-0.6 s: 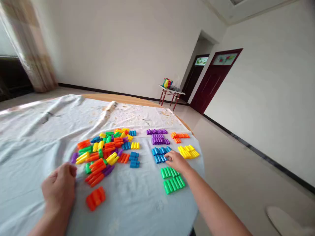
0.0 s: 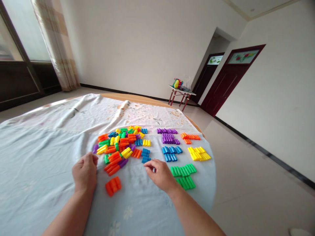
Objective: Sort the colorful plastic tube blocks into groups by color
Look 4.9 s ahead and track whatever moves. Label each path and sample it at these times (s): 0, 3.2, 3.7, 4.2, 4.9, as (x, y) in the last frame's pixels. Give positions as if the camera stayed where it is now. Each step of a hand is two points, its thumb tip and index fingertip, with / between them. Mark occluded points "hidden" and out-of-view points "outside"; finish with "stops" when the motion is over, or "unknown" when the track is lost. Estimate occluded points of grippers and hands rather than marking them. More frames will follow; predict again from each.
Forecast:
orange tube block: (113, 186) (189, 135) (187, 133) (193, 136) (193, 136)
right hand: (147, 168)/(143, 167) (189, 134)/(190, 134) (186, 129)/(184, 129) (147, 157)/(143, 154) (137, 159)/(133, 152)

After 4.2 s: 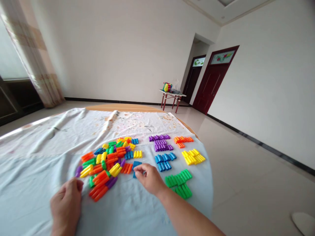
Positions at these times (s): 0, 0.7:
right hand: (137, 173)/(133, 170) (127, 176)/(121, 170)

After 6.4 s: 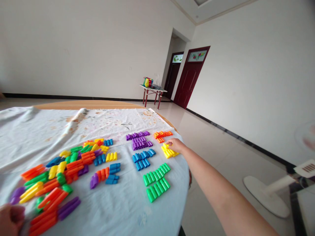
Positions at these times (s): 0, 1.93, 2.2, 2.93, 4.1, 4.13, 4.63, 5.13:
orange three-tube block: (43, 222) (43, 222) (43, 222) (43, 222) (81, 226) (80, 226) (82, 219) (91, 219)
orange three-tube block: (53, 199) (53, 199) (53, 199) (53, 199) (90, 196) stops
right hand: (169, 147)/(165, 145) (170, 147)/(167, 146) (172, 145)/(167, 143) (104, 193)/(92, 195) outside/(69, 229) outside/(70, 229) (77, 229)/(74, 223) (93, 219)/(77, 220)

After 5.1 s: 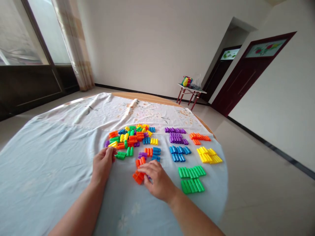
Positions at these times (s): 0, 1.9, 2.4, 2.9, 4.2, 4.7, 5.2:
orange three-tube block: (140, 176) (200, 141) (201, 140) (197, 138) (202, 141) stops
long purple tube block: (130, 163) (130, 163) (130, 163) (130, 163) (151, 172) (180, 139) (185, 138)
right hand: (145, 177)/(137, 171) (206, 143)/(202, 139) (205, 143)/(203, 143) (199, 135)/(195, 133) (148, 183)/(145, 167) (177, 145)/(177, 136) (184, 142)/(182, 136)

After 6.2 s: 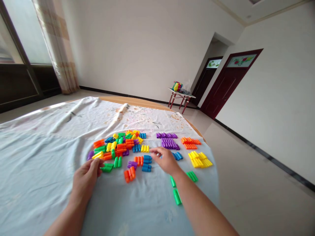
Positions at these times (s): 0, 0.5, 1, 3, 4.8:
orange three-tube block: (130, 174) (130, 175) (132, 183) (141, 181) (195, 141)
right hand: (153, 154)/(150, 151) (132, 174)/(130, 167) (138, 186)/(132, 181) (139, 191)/(140, 179) (197, 139)/(197, 140)

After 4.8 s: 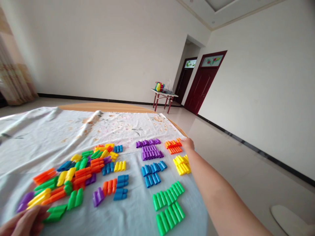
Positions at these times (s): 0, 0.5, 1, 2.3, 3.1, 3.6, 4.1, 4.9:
orange three-tube block: (179, 144) (179, 146) (172, 147) (179, 153) stops
orange three-tube block: (110, 187) (110, 187) (110, 187) (101, 214) (91, 235) stops
blue tube block: (123, 181) (123, 181) (123, 181) (117, 196) (112, 206) (112, 206) (113, 206) (112, 202)
blue tube block: (121, 194) (121, 194) (121, 194) hidden (118, 217) (119, 209) (122, 208) (123, 203)
green two-tube block: (56, 213) (56, 213) (56, 213) (51, 219) (78, 226) stops
right hand: (181, 142)/(181, 143) (180, 142)/(181, 144) (168, 137)/(167, 140) (115, 200)/(106, 195) (120, 207)/(104, 202) (108, 222)/(107, 201) (114, 220)/(112, 199) (110, 217)/(108, 195)

